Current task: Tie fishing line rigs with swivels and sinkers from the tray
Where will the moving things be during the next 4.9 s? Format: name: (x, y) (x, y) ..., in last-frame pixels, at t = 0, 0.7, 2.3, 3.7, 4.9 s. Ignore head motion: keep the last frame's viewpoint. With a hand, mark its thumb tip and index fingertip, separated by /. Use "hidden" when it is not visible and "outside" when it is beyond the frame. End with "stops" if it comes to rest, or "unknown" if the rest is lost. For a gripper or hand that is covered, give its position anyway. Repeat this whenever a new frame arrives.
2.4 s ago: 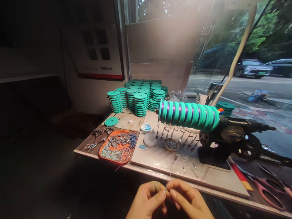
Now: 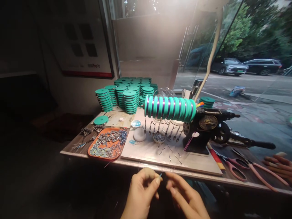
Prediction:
fishing line rig with swivel and blue sleeves: (161, 176) (169, 182) (176, 189) (172, 184) (179, 181)
thin pink thread: (188, 144) hidden (187, 159) (183, 161) (190, 149)
left hand: (164, 177)/(162, 186) (170, 182)/(169, 192) (179, 188)/(174, 194) (177, 182)/(172, 187) (184, 180)/(176, 186)
right hand: (170, 186)/(166, 176) (177, 143)/(163, 133) (188, 202)/(178, 196) (173, 186)/(172, 184) (171, 167)/(176, 177)

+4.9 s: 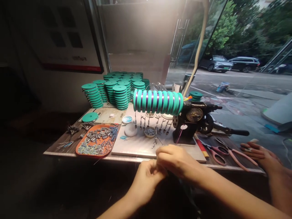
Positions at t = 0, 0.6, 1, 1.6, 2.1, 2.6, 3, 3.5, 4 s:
fishing line rig with swivel and blue sleeves: (167, 173) (182, 180) (176, 175) (168, 169) (171, 173) (175, 177) (172, 176) (166, 174) (159, 172)
thin pink thread: (178, 141) (183, 156) (181, 146) (182, 138) (183, 136) (179, 154) (179, 152) (175, 138) (170, 150)
left hand: (172, 170)/(165, 178) (181, 180)/(180, 183) (173, 176)/(173, 181) (166, 168)/(165, 175) (168, 170)/(176, 170) (177, 179)/(173, 181) (175, 180)/(174, 185) (152, 173)/(160, 171) (159, 173)/(155, 175)
right hand: (160, 160)/(165, 169) (200, 202)/(187, 195) (174, 183)/(173, 192) (161, 151)/(163, 156) (158, 148)/(160, 152) (182, 195)/(174, 191) (176, 197)/(176, 208) (140, 154)/(144, 159) (162, 191)/(156, 187)

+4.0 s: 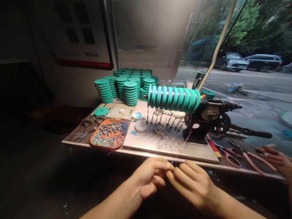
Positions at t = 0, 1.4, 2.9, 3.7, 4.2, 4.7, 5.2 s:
fishing line rig with swivel and blue sleeves: (172, 165) hidden (161, 157) (160, 157) (162, 161) (161, 158) (164, 163)
thin pink thread: (183, 145) hidden (176, 143) (176, 141) (177, 144) (182, 136) (179, 144)
left hand: (173, 166)/(167, 167) (154, 160)/(162, 160) (161, 159)/(157, 162) (161, 159)/(158, 160) (158, 161)/(163, 167) (161, 162)/(159, 163) (166, 166)/(163, 169)
right hand: (176, 183)/(169, 179) (149, 144)/(154, 148) (164, 172)/(159, 170) (165, 163)/(158, 160) (163, 185)/(160, 194) (159, 151)/(155, 151) (164, 178)/(167, 189)

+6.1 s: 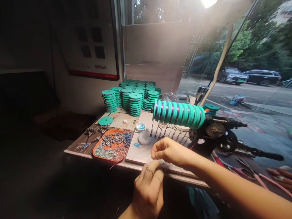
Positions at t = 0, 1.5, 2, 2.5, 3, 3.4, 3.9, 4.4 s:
fishing line rig with swivel and blue sleeves: hidden hidden hidden (176, 174) (181, 187) (180, 191) (186, 196) (188, 192)
right hand: (152, 157)/(154, 160) (273, 200)/(269, 195) (276, 200)/(274, 198) (271, 205)/(274, 203) (184, 194)/(179, 189) (178, 198)/(175, 195) (181, 195)/(179, 204) (216, 211)/(212, 217)

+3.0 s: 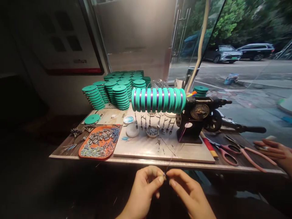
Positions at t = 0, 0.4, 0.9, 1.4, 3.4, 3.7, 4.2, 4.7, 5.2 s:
fishing line rig with swivel and blue sleeves: (165, 176) (166, 180) (171, 184) stops
left hand: (168, 176)/(165, 180) (167, 179)/(165, 181) (174, 184)/(169, 186) (172, 182)/(168, 190) (169, 186)/(170, 192) (171, 193)/(171, 193) (172, 190)/(171, 194) (171, 186)/(170, 192) (165, 196)/(170, 192)
right hand: (169, 182)/(165, 178) (163, 187)/(163, 183) (166, 183)/(166, 191) (194, 196)/(193, 201) (178, 188)/(177, 193) (183, 187)/(177, 187) (184, 191)/(176, 185) (176, 186)/(174, 188) (172, 180)/(172, 184)

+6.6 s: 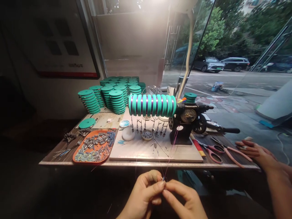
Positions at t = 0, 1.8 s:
fishing line rig with swivel and blue sleeves: (163, 180) (130, 179)
thin pink thread: (171, 153) (158, 149)
left hand: (167, 182)/(163, 182) (132, 180)/(121, 184)
right hand: (163, 191)/(158, 194) (173, 162)/(166, 157)

